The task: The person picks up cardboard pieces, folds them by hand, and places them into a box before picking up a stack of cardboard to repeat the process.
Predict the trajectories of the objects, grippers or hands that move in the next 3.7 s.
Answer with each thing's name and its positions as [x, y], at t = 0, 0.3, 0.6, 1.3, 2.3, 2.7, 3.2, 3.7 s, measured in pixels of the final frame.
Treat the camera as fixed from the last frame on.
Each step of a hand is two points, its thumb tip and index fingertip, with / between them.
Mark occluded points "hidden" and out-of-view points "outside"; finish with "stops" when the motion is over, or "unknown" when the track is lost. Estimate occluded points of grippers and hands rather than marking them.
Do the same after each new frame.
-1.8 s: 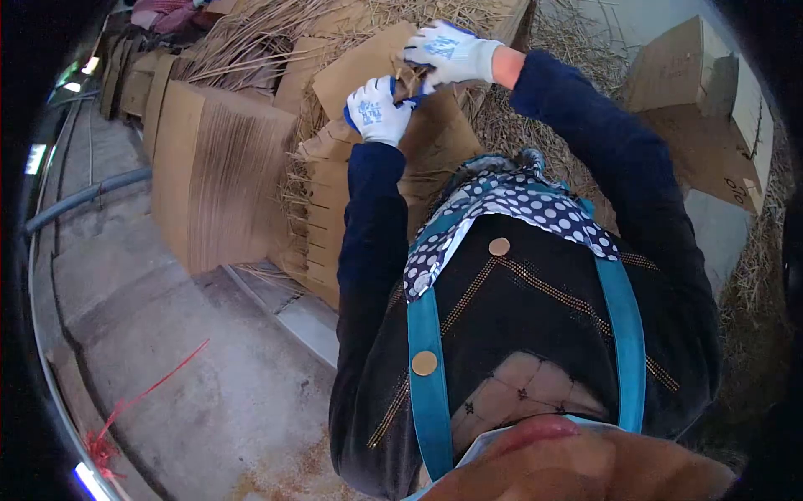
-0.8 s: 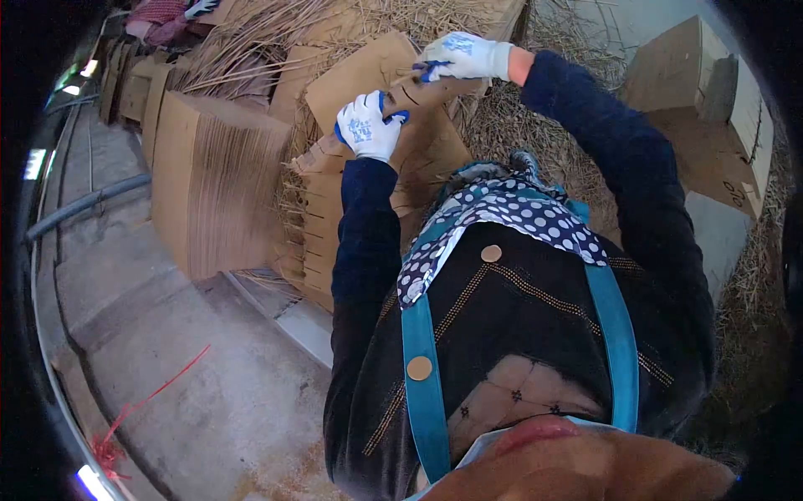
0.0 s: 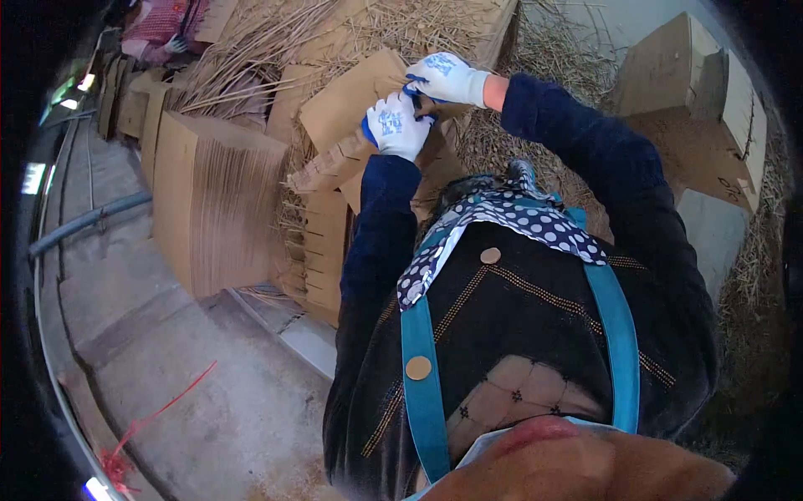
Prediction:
bundle of slotted cardboard strips: [376, 135] [379, 135] [374, 138] [371, 141] [368, 149] [369, 143] [376, 138] [422, 75]
left hand: [430, 122]/[407, 98] [430, 117]/[414, 100] [423, 126]/[405, 107] [425, 127]/[410, 111] [426, 143]/[414, 118] [422, 141]/[407, 118] [426, 136]/[410, 117] [389, 108]/[356, 94]
right hand: [407, 84]/[414, 76] [407, 70]/[424, 65] [404, 84]/[420, 81] [404, 84]/[416, 77] outside [413, 94]/[408, 94] [466, 93]/[448, 85] [509, 118]/[497, 115]

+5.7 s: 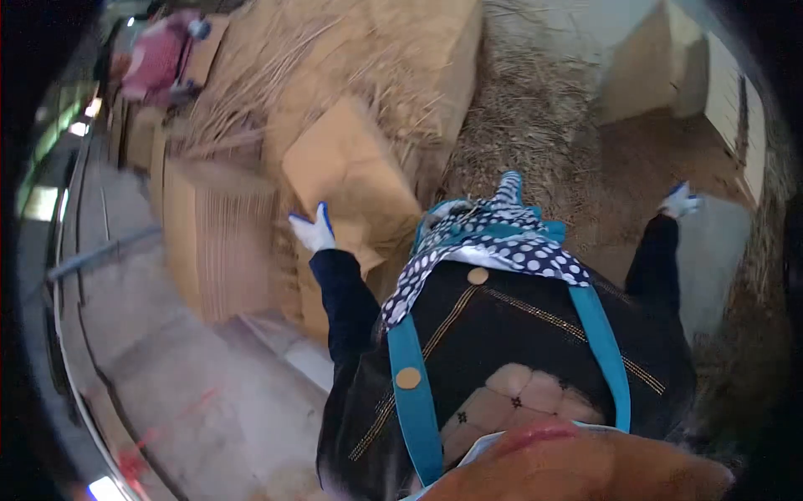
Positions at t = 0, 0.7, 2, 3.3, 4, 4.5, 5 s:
bundle of slotted cardboard strips: [335, 263] [335, 263] [347, 259] [366, 170] [375, 180] [378, 176] [367, 184]
left hand: [320, 202]/[290, 213] [319, 319]/[316, 341] [346, 275]/[318, 269] [395, 167]/[359, 140] [393, 176]/[369, 165] [386, 181]/[356, 163] [312, 240]/[292, 235]
right hand: [684, 176]/[690, 187] [423, 217]/[413, 208] [406, 226]/[407, 225] [439, 137]/[443, 93] [420, 128]/[418, 114] [428, 148]/[420, 107] [431, 140]/[426, 106]

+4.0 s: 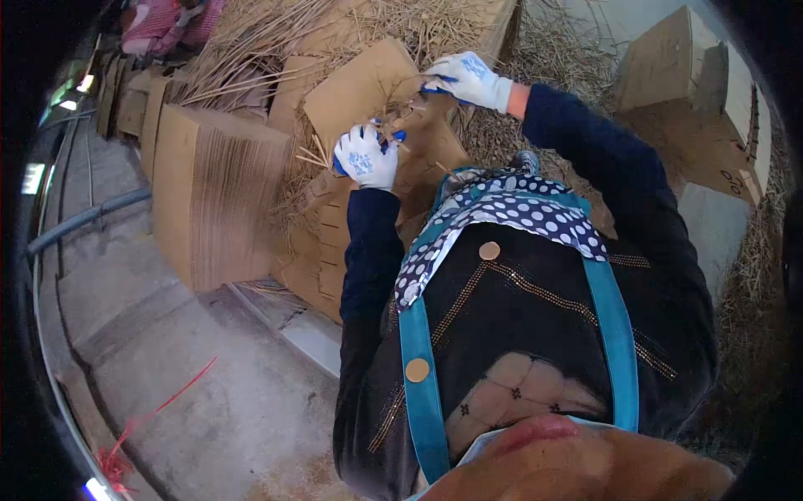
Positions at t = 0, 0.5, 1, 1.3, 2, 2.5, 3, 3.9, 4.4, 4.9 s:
bundle of slotted cardboard strips: [379, 144] [382, 141] [368, 153] [383, 133] [370, 134] [380, 134] [378, 134] [379, 129] [388, 129] [388, 132]
left hand: [399, 139]/[374, 126] [391, 142]/[361, 120] [307, 211]/[286, 205] [324, 184]/[311, 176] [325, 184]/[311, 168] [300, 170]/[301, 160] [243, 194]/[224, 172] [323, 176]/[301, 166] [352, 133]/[337, 126] [239, 143]/[237, 136]
right hand: [431, 87]/[429, 75] [437, 110]/[430, 70] [439, 106]/[435, 73] [449, 91]/[447, 56] [371, 142]/[359, 124] [375, 139]/[362, 124] [376, 139]/[362, 125] [372, 136]/[359, 121] [371, 141]/[365, 128] [372, 142]/[346, 116]

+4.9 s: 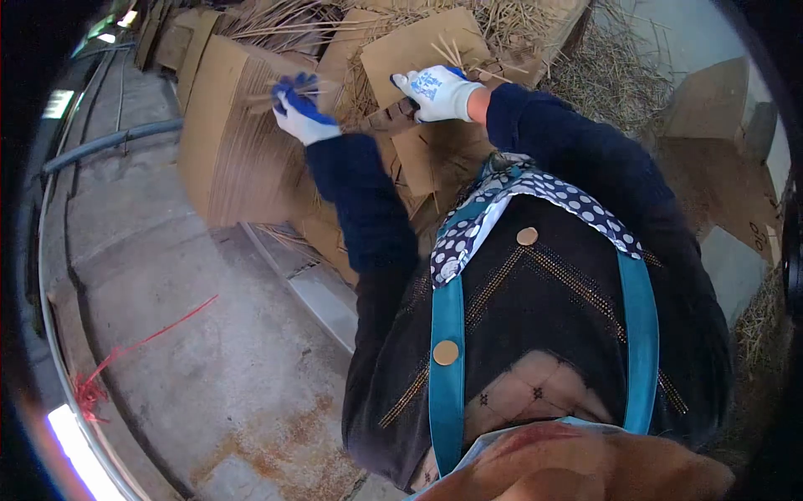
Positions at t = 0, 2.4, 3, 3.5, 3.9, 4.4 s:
bundle of slotted cardboard strips: [439, 100] [426, 93] [432, 88] [432, 88] [423, 85] [418, 91]
left hand: [284, 83]/[283, 78] [419, 108]/[400, 93] [418, 106]/[398, 91] [409, 109]/[391, 92] [391, 114]/[371, 96] [450, 82]/[437, 57]
right hand: [421, 107]/[399, 77] [457, 60]/[425, 29] outside [512, 58]/[487, 30] [504, 73]/[492, 26] [492, 71]/[497, 26]

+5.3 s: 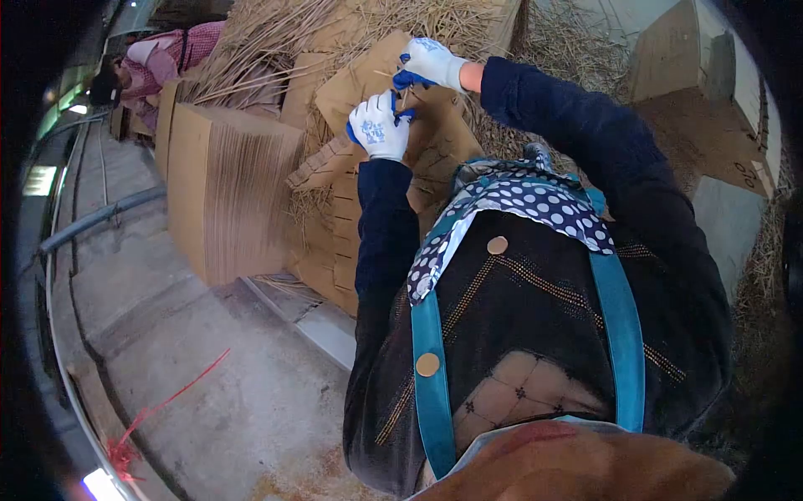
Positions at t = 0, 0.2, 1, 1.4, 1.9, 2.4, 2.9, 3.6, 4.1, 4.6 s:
left hand: [405, 113]/[392, 95] [405, 114]/[393, 96] [406, 114]/[392, 97] [409, 116]/[394, 97] [406, 110]/[387, 90] [430, 103]/[412, 91] [429, 107]/[412, 90] [436, 111]/[419, 99] [434, 110]/[417, 93] [429, 97]/[412, 84]
right hand: [396, 74]/[408, 68] [394, 64]/[399, 68] [399, 71]/[383, 52] outside [445, 87]/[429, 57] [423, 73]/[421, 64] [414, 73]/[417, 66] outside [435, 86]/[430, 74] [319, 32]/outside

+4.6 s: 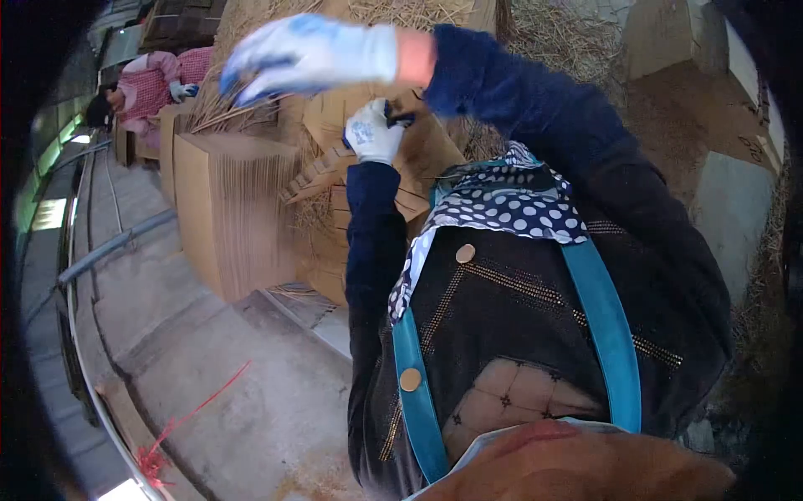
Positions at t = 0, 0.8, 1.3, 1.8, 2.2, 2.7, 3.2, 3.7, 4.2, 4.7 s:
bundle of slotted cardboard strips: [356, 148] [381, 105] hidden hidden hidden hidden hidden hidden hidden hidden
stack of wide die-cut cardboard sheets: [386, 138] [386, 138] [386, 138] [386, 138] [386, 138] [349, 174] [341, 198] [324, 236] [294, 226] [283, 213]
left hand: [404, 111]/[386, 101] [413, 107]/[401, 69] [459, 112]/[465, 79] [405, 132]/[379, 101] [338, 200]/[334, 209] [347, 199]/[348, 214] [335, 205]/[336, 213] [334, 218]/[347, 202] [332, 219]/[349, 203] [362, 195]/[351, 188]
right hand: [264, 97]/[236, 69] [441, 115]/[435, 80] [716, 99]/[727, 89] [753, 102]/[748, 116] [723, 120]/[713, 127] [389, 173]/[412, 139] [395, 176]/[418, 139] [409, 172]/[406, 163] [407, 176]/[402, 162] [386, 177]/[396, 155]

